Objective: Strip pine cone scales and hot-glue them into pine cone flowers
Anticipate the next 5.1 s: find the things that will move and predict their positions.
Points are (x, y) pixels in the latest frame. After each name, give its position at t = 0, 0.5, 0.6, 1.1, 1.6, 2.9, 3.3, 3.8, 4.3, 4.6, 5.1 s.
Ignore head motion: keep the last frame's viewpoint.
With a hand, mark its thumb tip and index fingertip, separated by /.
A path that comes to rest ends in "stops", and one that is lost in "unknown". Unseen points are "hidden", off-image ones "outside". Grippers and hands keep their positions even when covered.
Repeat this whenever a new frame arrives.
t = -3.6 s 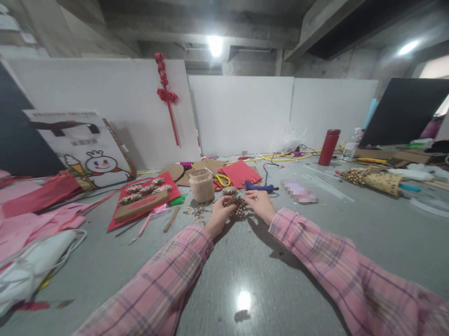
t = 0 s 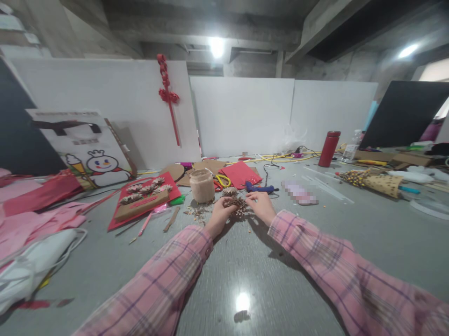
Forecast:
partly stripped brown pine cone: (239, 208) (238, 204) (236, 201) (236, 198) (239, 197) (236, 195) (235, 195) (233, 198) (239, 192) (237, 195) (240, 189)
left hand: (239, 208)/(234, 200) (236, 205)/(231, 199) (235, 204)/(230, 199) (235, 202)/(231, 198) (234, 202)/(232, 196) (238, 202)/(236, 194) (235, 201)/(234, 196) (233, 207)/(234, 192) (237, 207)/(235, 190) (238, 206)/(237, 195) (234, 200)/(235, 203)
right hand: (246, 200)/(244, 204) (247, 195)/(244, 198) (247, 196)/(245, 198) (238, 204)/(242, 205) (245, 197)/(246, 198) (242, 197)/(247, 199) (242, 196)/(246, 197) (236, 203)/(240, 198) (244, 192)/(246, 195) (241, 193)/(241, 193) (245, 189)/(243, 191)

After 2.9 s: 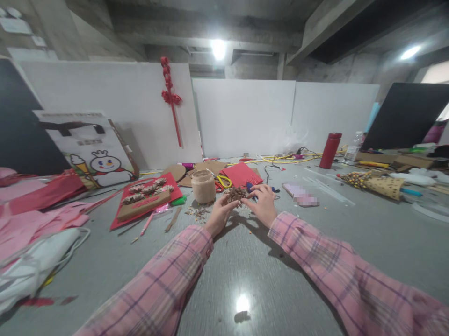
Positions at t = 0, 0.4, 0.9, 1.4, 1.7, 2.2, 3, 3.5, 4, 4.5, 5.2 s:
partly stripped brown pine cone: (237, 196) (236, 196) (234, 199) (240, 193) (238, 196) (241, 190) (242, 199) (245, 201) (246, 202) (248, 203) (254, 199)
left hand: (239, 203)/(237, 195) (236, 202)/(235, 197) (234, 208)/(235, 193) (238, 208)/(236, 191) (239, 207)/(238, 196) (235, 200)/(236, 204) (234, 206)/(232, 191) (237, 210)/(236, 192) (238, 205)/(239, 200) (237, 201)/(237, 203) (211, 196)/(213, 197)
right hand: (242, 198)/(247, 200) (242, 197)/(246, 198) (237, 204)/(241, 199) (245, 193)/(247, 196) (242, 194)/(242, 194) (246, 190)/(244, 192) (243, 203)/(245, 198) (245, 204)/(243, 199) (249, 205)/(246, 201) (250, 206)/(247, 201) (252, 201)/(254, 197)

